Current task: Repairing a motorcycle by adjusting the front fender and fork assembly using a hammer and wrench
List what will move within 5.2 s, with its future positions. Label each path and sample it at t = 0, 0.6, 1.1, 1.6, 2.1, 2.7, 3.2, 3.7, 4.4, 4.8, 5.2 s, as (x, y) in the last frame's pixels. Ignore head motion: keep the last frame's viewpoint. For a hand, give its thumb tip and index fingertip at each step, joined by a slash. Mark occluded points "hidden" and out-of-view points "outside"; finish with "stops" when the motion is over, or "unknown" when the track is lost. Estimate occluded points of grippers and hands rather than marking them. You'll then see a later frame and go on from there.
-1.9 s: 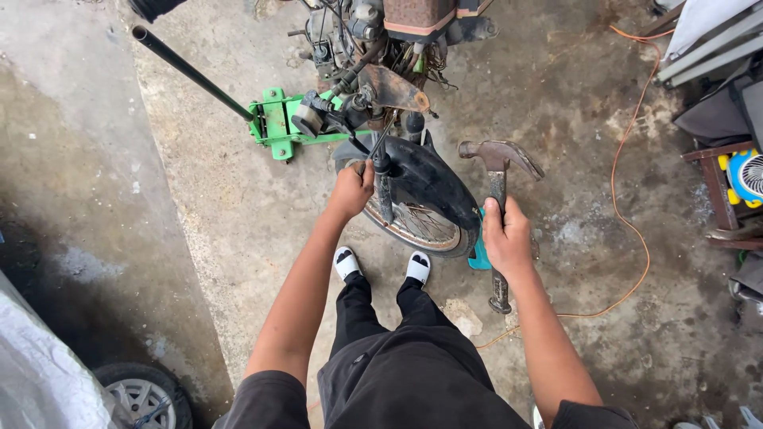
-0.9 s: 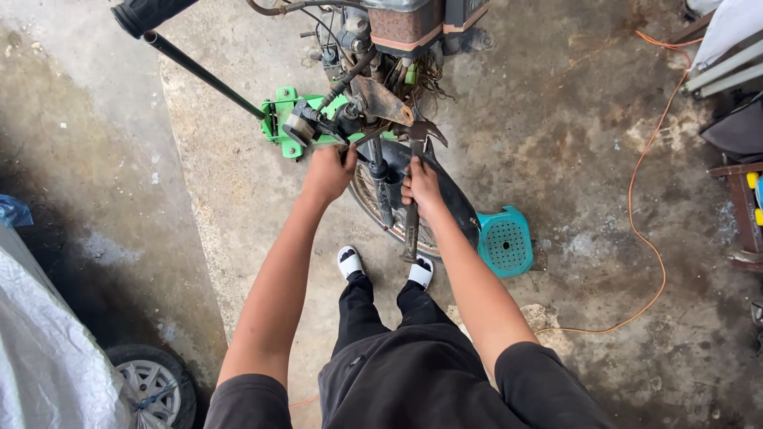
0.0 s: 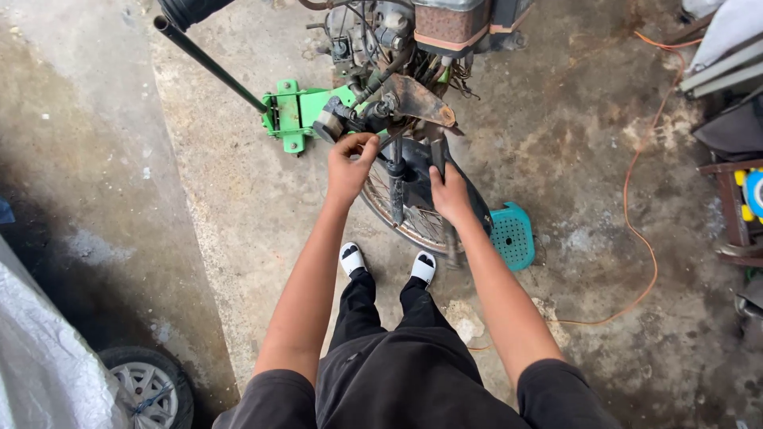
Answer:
rusty claw hammer: (442, 179) (419, 171) (432, 154) (449, 127) (427, 142) (443, 142) (398, 205) (496, 244) (388, 266) (374, 260) (356, 280)
silver combination wrench: (384, 143) (382, 147) (378, 136) (381, 143) (376, 140) (385, 152) (353, 183) (378, 231) (378, 231) (378, 231) (386, 228)
left hand: (379, 138)/(379, 142) (378, 148)/(369, 165) (374, 145)/(368, 158) (370, 153)/(370, 170) (371, 155)/(369, 167) (370, 158)/(368, 171) (367, 182)/(364, 187) (320, 219)/(311, 215) (366, 244)/(369, 248) (366, 246)/(366, 247) (352, 269)/(353, 270)
right hand: (433, 169)/(433, 182) (413, 180)/(424, 185) (427, 162)/(437, 173) (433, 138)/(449, 149) (419, 160)/(430, 163) (426, 153)/(440, 148) (412, 210)/(423, 212) (484, 226)/(484, 245) (378, 263)/(379, 265) (375, 257)/(372, 253) (389, 242)/(392, 238)

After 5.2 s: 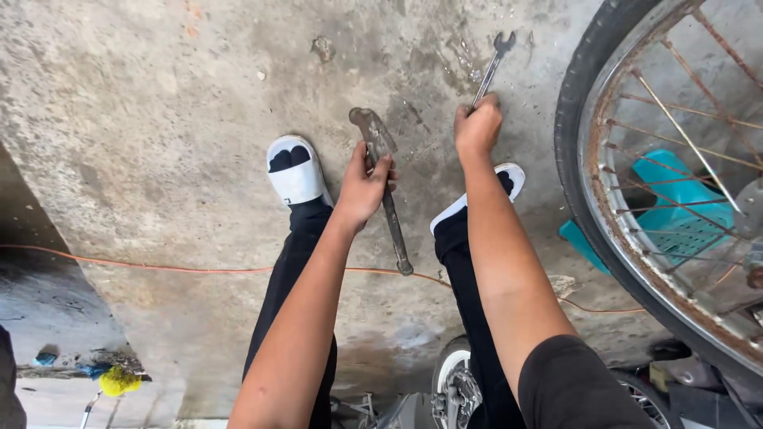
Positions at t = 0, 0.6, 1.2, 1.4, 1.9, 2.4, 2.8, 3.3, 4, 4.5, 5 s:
rusty claw hammer: (384, 185) (371, 251) hidden hidden outside outside hidden hidden hidden hidden hidden
silver combination wrench: (489, 76) (425, 144) hidden hidden hidden hidden hidden hidden hidden hidden hidden
left hand: (387, 156)/(383, 152) (397, 198)/(396, 189) unknown
right hand: (470, 108)/(481, 105) (431, 188)/(431, 185) unknown

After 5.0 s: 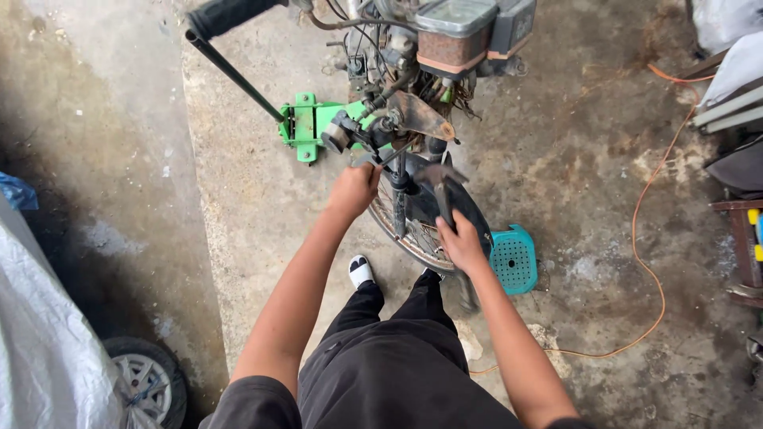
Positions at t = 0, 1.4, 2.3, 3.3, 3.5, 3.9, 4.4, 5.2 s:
rusty claw hammer: (451, 226) (429, 181) (432, 166) (437, 186) (417, 194) (456, 222) (463, 235) (455, 195)
silver combination wrench: (391, 156) (401, 163) (396, 159) (389, 171) (388, 174) (405, 166) (402, 168) (406, 180)
left hand: (381, 169)/(371, 180) (384, 179)/(375, 184) (380, 188)/(370, 193) (376, 203)/(369, 203) (380, 200)/(373, 205) (395, 186)/(388, 197) (392, 183)/(388, 195) (400, 198)/(397, 212)
right hand: (437, 213)/(439, 226) (427, 173)/(433, 181) (417, 179)/(430, 184) (422, 189)/(432, 189) (405, 209)/(417, 209) (440, 211)/(449, 224) (455, 225)/(458, 231) (433, 197)/(440, 206)

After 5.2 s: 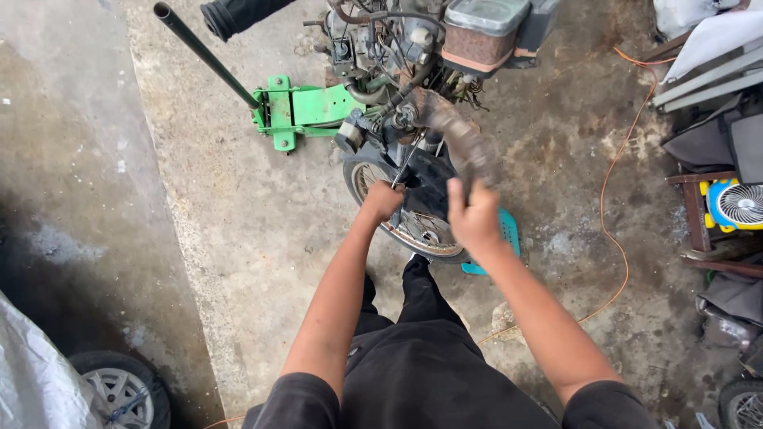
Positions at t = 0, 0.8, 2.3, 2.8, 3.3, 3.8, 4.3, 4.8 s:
rusty claw hammer: (472, 179) (474, 196) (468, 190) (441, 188) (432, 188) (513, 233) (460, 333) outside
silver combination wrench: (405, 163) (405, 153) (402, 151) (398, 161) (398, 178) hidden hidden hidden
left hand: (400, 183)/(397, 197) (417, 177)/(359, 158) (397, 181)/(366, 167) (394, 179)/(385, 188) (409, 198)/(350, 162) (355, 220)/(318, 212) (441, 265)/(432, 259) (454, 404)/(452, 390)
right hand: (450, 182)/(456, 191) (461, 188)/(466, 205) (462, 181)/(455, 194) (429, 191)/(437, 195) (429, 190)/(443, 204) (505, 224)/(501, 240) (463, 323)/(451, 328) outside

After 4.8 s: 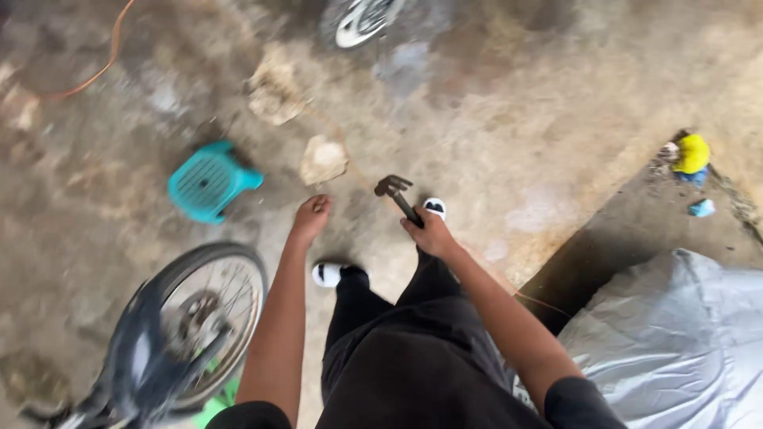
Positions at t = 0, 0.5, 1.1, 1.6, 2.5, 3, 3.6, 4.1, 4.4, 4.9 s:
rusty claw hammer: (411, 216) (444, 134) (428, 148) (454, 168) (313, 240) (207, 353) (100, 320) (78, 327) (67, 326) (98, 347)
silver combination wrench: hidden (386, 51) (378, 74) (415, 115) (230, 386) outside outside outside outside outside
left hand: (331, 200)/(328, 196) (387, 129)/(381, 126) (366, 81)/(361, 82) (401, 157)/(400, 157) (263, 325)/(251, 322) outside outside outside (162, 422)/(173, 424) (150, 423)/(169, 419)
right hand: (402, 219)/(412, 222) (437, 127)/(438, 136) (427, 142)/(425, 147) (453, 155)/(448, 162) (271, 243)/(289, 249) (184, 380)/(197, 372) (94, 346)/(111, 337) (74, 350)/(91, 343) (61, 350)/(78, 343) (93, 370)/(109, 361)

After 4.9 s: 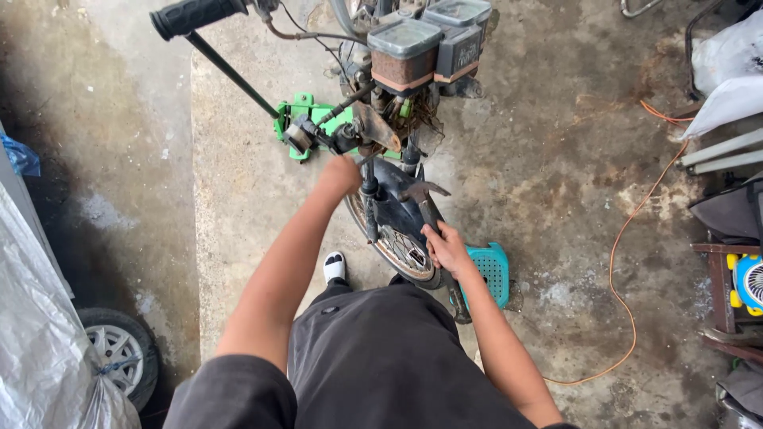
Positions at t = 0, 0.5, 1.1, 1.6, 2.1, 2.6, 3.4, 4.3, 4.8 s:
rusty claw hammer: (436, 242) (430, 240) (376, 220) (379, 205) (392, 207) (382, 193) (378, 171) (394, 190) (373, 191)
silver combination wrench: (364, 157) (368, 157) (360, 163) (364, 156) (364, 165) (367, 169) (372, 162) (374, 165) (372, 177)
left hand: (361, 169)/(351, 173) (365, 178)/(356, 185) (355, 176)/(345, 185) (357, 167)/(346, 175) (362, 178)/(355, 184) (366, 183)/(358, 183) (365, 192)/(358, 190) (364, 193)/(357, 187) (364, 204)/(356, 190)
right hand: (426, 225)/(422, 232) (419, 227)/(416, 235) (387, 190)/(375, 200) (388, 181)/(375, 191) (383, 198)/(390, 213) (371, 191)/(387, 199) (358, 176)/(374, 195) (371, 189)/(386, 204) (366, 190)/(378, 204)

